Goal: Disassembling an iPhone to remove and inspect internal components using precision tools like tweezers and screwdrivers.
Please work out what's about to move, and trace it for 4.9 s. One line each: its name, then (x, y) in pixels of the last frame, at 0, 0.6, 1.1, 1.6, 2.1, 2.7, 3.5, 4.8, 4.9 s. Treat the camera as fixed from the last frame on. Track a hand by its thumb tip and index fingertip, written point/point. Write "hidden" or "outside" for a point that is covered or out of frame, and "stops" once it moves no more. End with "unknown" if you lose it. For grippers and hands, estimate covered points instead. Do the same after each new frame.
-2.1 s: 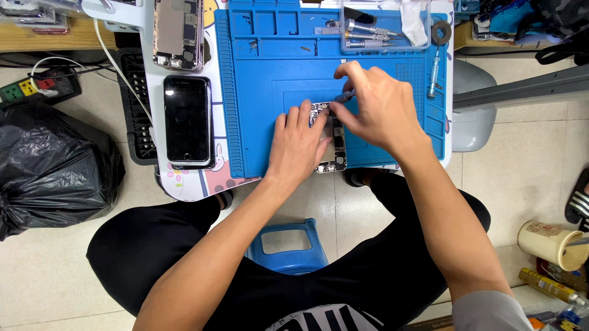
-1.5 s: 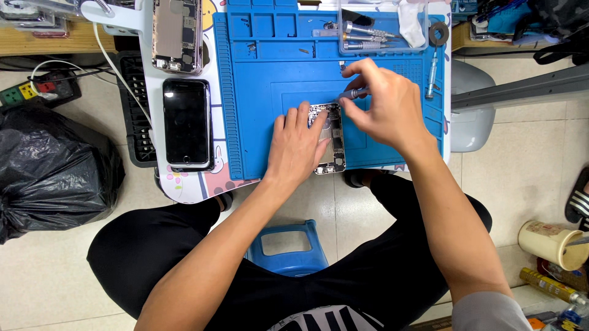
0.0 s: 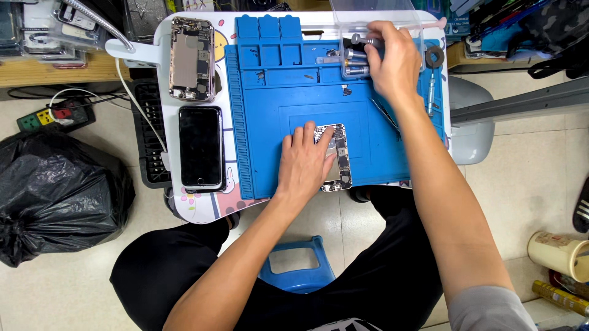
curved metal tweezers: (386, 115) (386, 115) (393, 128) (392, 106) (369, 123) (364, 126) (364, 125) (370, 129) (368, 133)
left hand: (334, 154)/(330, 127) (334, 154)/(329, 129) (335, 156)/(329, 131) (336, 156)/(330, 132) (335, 156)/(328, 132) (334, 157)/(328, 133) (334, 156)/(328, 132) (336, 125)/(339, 121) (336, 124)/(339, 122)
right hand: (370, 47)/(370, 27) (378, 74)/(380, 76) (394, 118)/(396, 103) (381, 105)/(382, 104) (350, 122)/(353, 121) (346, 123)/(347, 125) (346, 122)/(346, 125) (353, 122)/(354, 128) (352, 124)/(352, 131)

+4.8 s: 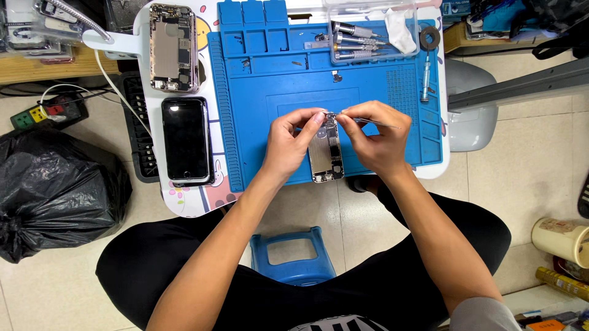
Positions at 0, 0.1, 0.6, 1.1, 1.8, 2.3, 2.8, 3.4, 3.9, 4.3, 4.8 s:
curved metal tweezers: (357, 118) (355, 121) (365, 116) (359, 122) (359, 120) (358, 124) (352, 82) (339, 82) (342, 81) (342, 82) (384, 102)
left hand: (324, 114)/(327, 109) (323, 113)/(327, 111) (318, 112)/(322, 111) (321, 114)/(327, 112) (324, 117)/(326, 112) (320, 115)/(323, 112) (325, 150)/(321, 132) (322, 157)/(320, 135) (323, 157)/(320, 135) (323, 157)/(321, 134) (328, 156)/(321, 125)
right hand: (339, 110)/(340, 117) (338, 113)/(338, 120) (346, 110)/(349, 114) (336, 113)/(337, 120) (337, 111)/(338, 117) (334, 114)/(333, 121) (339, 75)/(332, 76) (328, 76)/(324, 75) (331, 75)/(326, 77) (333, 73)/(327, 75) (376, 101)/(374, 82)

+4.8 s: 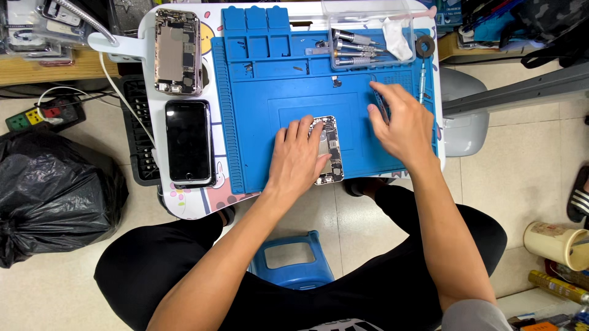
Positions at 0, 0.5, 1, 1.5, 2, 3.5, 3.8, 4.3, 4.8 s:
silver precision screwdriver with dark band: (356, 39) (356, 39) (356, 39) (349, 28) (348, 26) (358, 33) stops
silver precision screwdriver with round cap: (358, 48) (358, 48) (358, 48) (358, 48) (345, 38) (346, 109) (346, 110) (344, 109) (342, 120)
left hand: (327, 158)/(320, 127) (334, 165)/(318, 127) (339, 163)/(317, 124) (337, 164)/(318, 124) (336, 164)/(318, 124) (328, 164)/(318, 130) stops
right hand: (374, 104)/(371, 86) (378, 109)/(370, 100) (354, 53)/(353, 37) (354, 50)/(353, 40) (348, 51)/(347, 50) (343, 109)/(339, 83) (342, 109)/(339, 83) (341, 108)/(337, 83) (330, 110)/(344, 113)

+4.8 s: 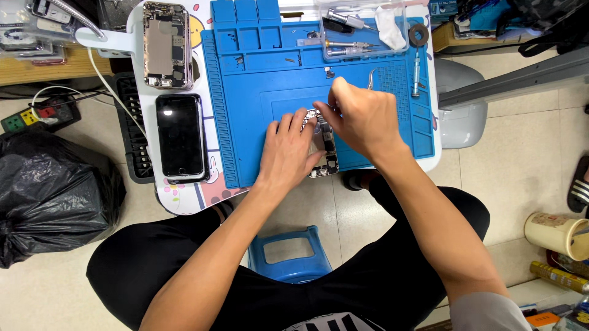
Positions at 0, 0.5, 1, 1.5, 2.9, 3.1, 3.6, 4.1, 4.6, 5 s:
silver precision screwdriver with round cap: (331, 106) (328, 103) (333, 103) (332, 105) (337, 101) (338, 100) (352, 89) (365, 80) (373, 73) (432, 16)
left hand: (321, 157)/(312, 123) (321, 155)/(312, 124) (321, 156)/(312, 123) (322, 155)/(312, 125) (321, 155)/(313, 123) (322, 154)/(312, 123) (324, 146)/(313, 120) (316, 111)/(317, 101) (310, 105)/(315, 106) (315, 110)/(318, 112)
right hand: (323, 99)/(336, 102) (326, 102)/(333, 101) (330, 106)/(328, 99) (329, 113)/(321, 105) (333, 110)/(324, 84) (333, 108)/(325, 84) (343, 94)/(351, 71) (352, 81)/(374, 64) (360, 68)/(379, 56) (419, 16)/outside

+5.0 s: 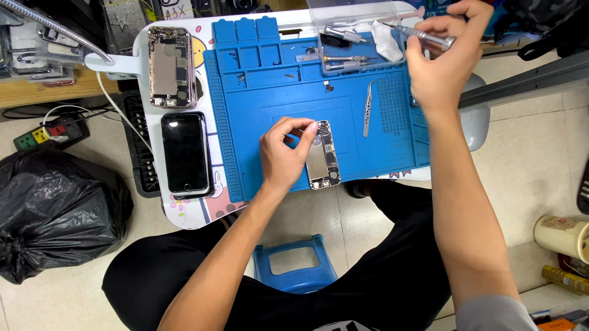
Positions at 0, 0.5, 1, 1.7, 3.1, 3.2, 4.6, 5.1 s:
curved metal tweezers: (368, 109) (368, 109) (368, 109) (364, 113) (376, 114) (373, 115) (375, 131) (373, 130)
silver precision screwdriver with round cap: (422, 36) (374, 49) (340, 54) (347, 53) stops
left hand: (314, 125)/(317, 126) (326, 124)/(328, 127) (323, 126)/(325, 126) (319, 124)/(321, 121) (325, 130)/(328, 126) stops
right hand: (411, 32)/(447, 16) (377, 56)/(378, 20) (356, 50)/(342, 43) (379, 107)/(365, 100) (364, 117)/(362, 110) (359, 117)/(359, 110) (345, 133)/(344, 136) (344, 133)/(344, 135)

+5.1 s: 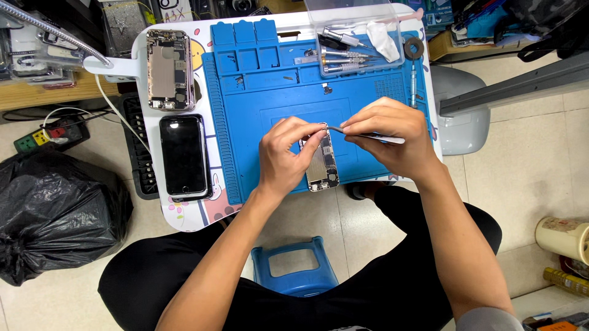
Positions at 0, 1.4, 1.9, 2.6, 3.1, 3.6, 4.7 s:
curved metal tweezers: (366, 135) (370, 137) (360, 110) (334, 98) (333, 98) (333, 98) (371, 105)
left hand: (321, 130)/(326, 127) (325, 133)/(329, 129) (310, 142)/(307, 126) (311, 154)/(307, 135) stops
right hand: (341, 136)/(341, 138) (344, 137)/(343, 140) (344, 110)/(344, 107) (324, 98)/(323, 92) (326, 98)/(323, 91) (325, 98)/(323, 92) (360, 106)/(355, 99)

